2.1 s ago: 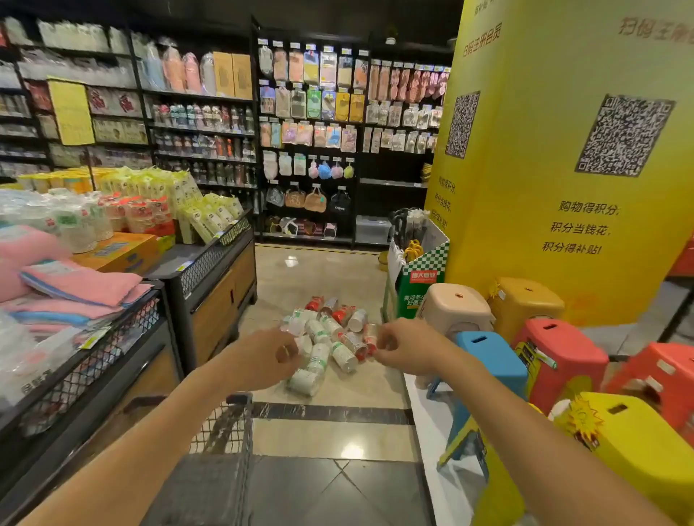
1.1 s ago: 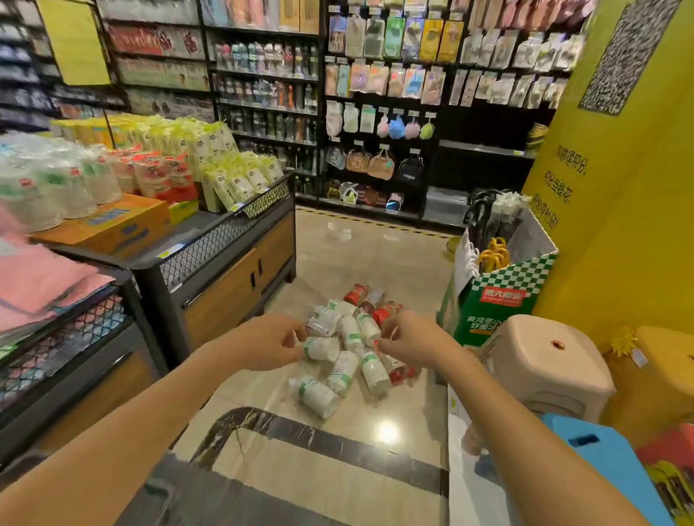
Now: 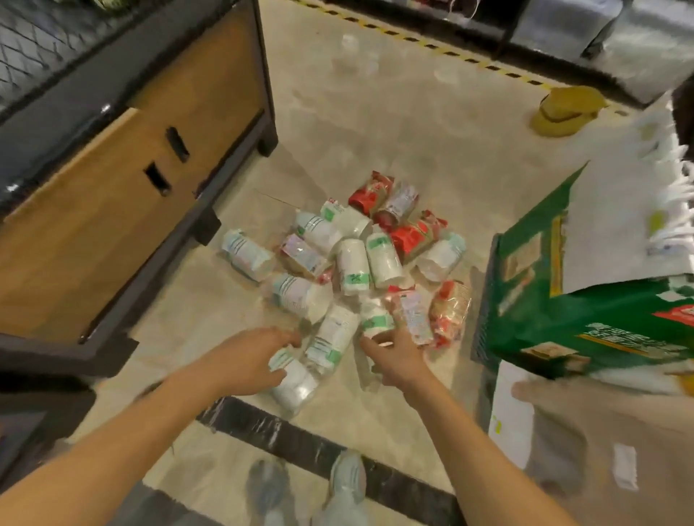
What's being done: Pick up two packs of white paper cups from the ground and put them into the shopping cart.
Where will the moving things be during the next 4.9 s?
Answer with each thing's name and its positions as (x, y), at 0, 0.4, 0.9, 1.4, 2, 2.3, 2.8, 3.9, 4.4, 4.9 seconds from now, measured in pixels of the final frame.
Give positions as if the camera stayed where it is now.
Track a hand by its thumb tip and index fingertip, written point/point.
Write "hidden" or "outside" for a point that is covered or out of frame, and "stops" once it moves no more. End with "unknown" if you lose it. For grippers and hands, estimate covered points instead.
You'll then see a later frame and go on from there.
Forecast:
white paper cup pack with green label: (291, 382) (291, 382) (275, 376) (157, 339) hidden hidden hidden hidden hidden outside
white paper cup pack with green label: (332, 338) (332, 338) (331, 339) (299, 299) hidden hidden hidden hidden hidden outside
left hand: (285, 369)/(301, 341) (282, 371)/(303, 355) (269, 380)/(294, 353) (175, 360)/(131, 303) unknown
right hand: (356, 337)/(369, 340) (328, 327)/(343, 333) (325, 320)/(346, 326) (271, 283)/(325, 264) unknown

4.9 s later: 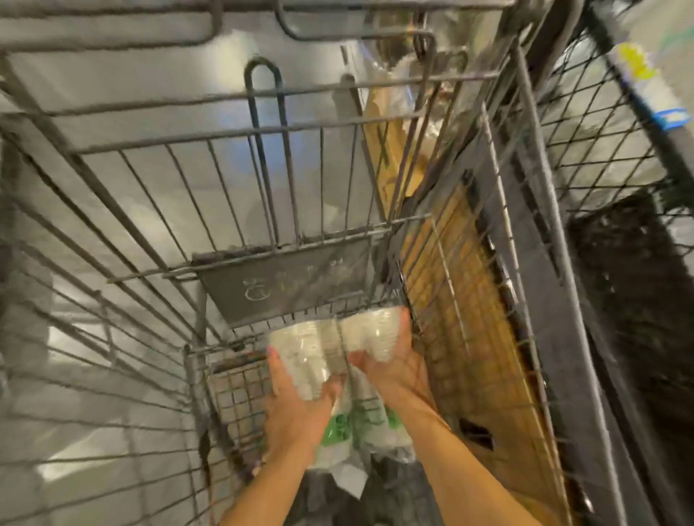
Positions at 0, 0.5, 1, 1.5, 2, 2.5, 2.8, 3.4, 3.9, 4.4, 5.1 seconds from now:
left hand: (338, 372)/(263, 345) (419, 375)/(386, 304) unknown
right hand: (349, 347)/(408, 306) (563, 387)/(583, 279) unknown

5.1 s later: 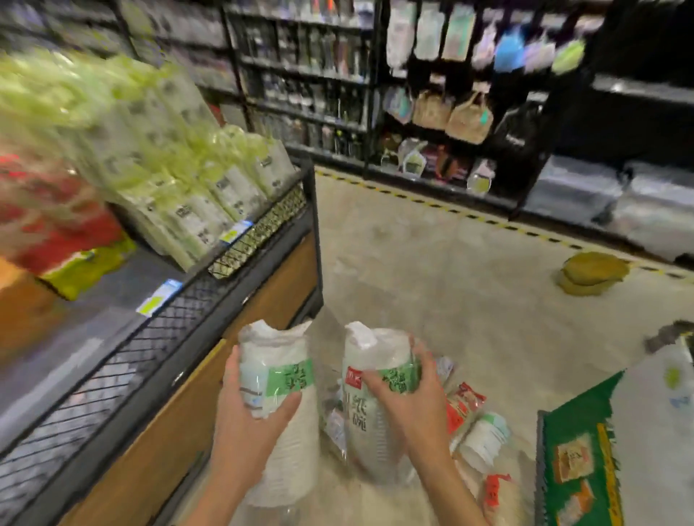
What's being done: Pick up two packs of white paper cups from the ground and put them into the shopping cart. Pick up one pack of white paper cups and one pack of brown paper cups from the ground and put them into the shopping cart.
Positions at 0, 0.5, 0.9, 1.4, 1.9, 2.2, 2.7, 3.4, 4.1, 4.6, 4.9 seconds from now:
white paper cup pack with green and blue label: (279, 412) outside hidden hidden hidden hidden hidden hidden hidden hidden hidden
white paper cup pack with green label and red logo: (378, 403) (219, 443) outside hidden hidden hidden hidden hidden hidden hidden hidden
left hand: (300, 398)/(239, 345) outside unknown
right hand: (357, 375)/(404, 333) (136, 478)/(198, 333) unknown

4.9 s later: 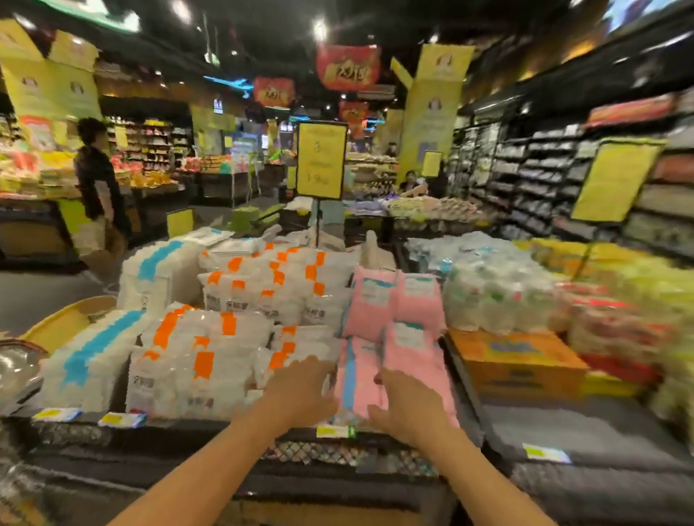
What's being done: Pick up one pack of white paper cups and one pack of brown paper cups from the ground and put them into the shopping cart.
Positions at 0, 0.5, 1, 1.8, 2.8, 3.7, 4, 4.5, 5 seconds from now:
left hand: (342, 397)/(336, 369) outside unknown
right hand: (366, 405)/(374, 378) outside unknown

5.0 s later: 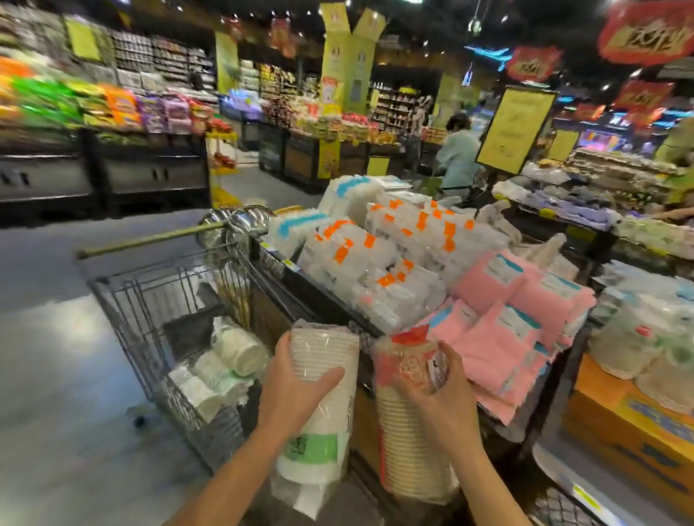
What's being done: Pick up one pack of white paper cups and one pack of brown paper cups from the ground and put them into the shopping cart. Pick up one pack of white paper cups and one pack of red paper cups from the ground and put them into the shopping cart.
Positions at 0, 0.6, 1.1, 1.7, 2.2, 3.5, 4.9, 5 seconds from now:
white paper cup pack with green band: (318, 407) (260, 350) (243, 365) (256, 395) (265, 391) hidden hidden hidden
brown paper cup pack with red trim: (413, 418) (327, 321) (291, 332) (284, 382) (294, 385) (289, 309) hidden hidden
left hand: (344, 370)/(300, 330) (276, 310)/(228, 305) (248, 333)/(212, 340) (257, 374)/(225, 392) (270, 374)/(236, 390) (346, 266)/(351, 257) unknown
right hand: (389, 377)/(426, 351) (306, 301)/(323, 274) (264, 314)/(279, 301) (266, 365)/(279, 359) (278, 375)/(294, 358) (370, 275)/(381, 271) unknown

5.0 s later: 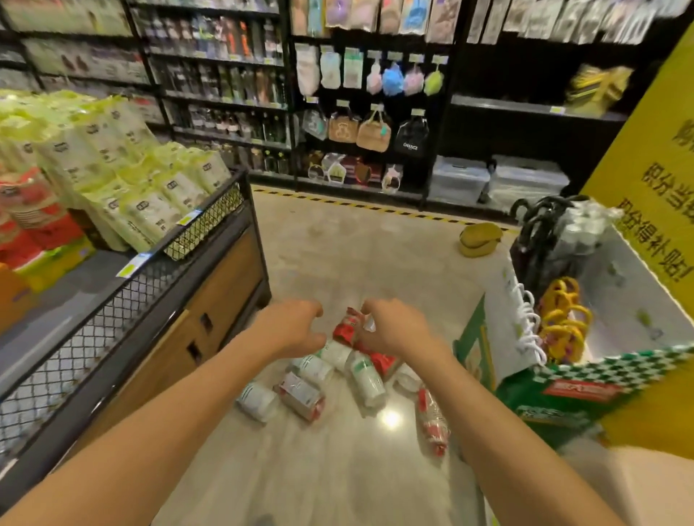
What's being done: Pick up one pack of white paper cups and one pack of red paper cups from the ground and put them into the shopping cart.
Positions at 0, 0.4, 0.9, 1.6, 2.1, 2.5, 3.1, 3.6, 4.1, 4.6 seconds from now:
white paper cup pack with green label: (367, 380) (367, 380) (367, 380) (372, 376) (366, 385) (374, 373) (351, 254) (148, 414) outside hidden
red paper cup pack: (433, 421) (433, 421) (433, 421) (431, 411) (437, 418) (437, 396) (412, 246) (236, 318) outside hidden
left hand: (325, 334)/(320, 308) (355, 291)/(357, 281) (402, 294)/(396, 299) (380, 358)/(358, 357) (373, 362)/(359, 372) (386, 350)/(366, 347) (363, 229)/(314, 212) (143, 362)/(10, 394) unknown
right hand: (364, 331)/(365, 317) (395, 299)/(405, 293) (443, 316)/(450, 314) (423, 388)/(438, 391) (422, 390)/(448, 391) (429, 362)/(450, 368) (394, 226)/(415, 210) (183, 317)/(193, 256) unknown

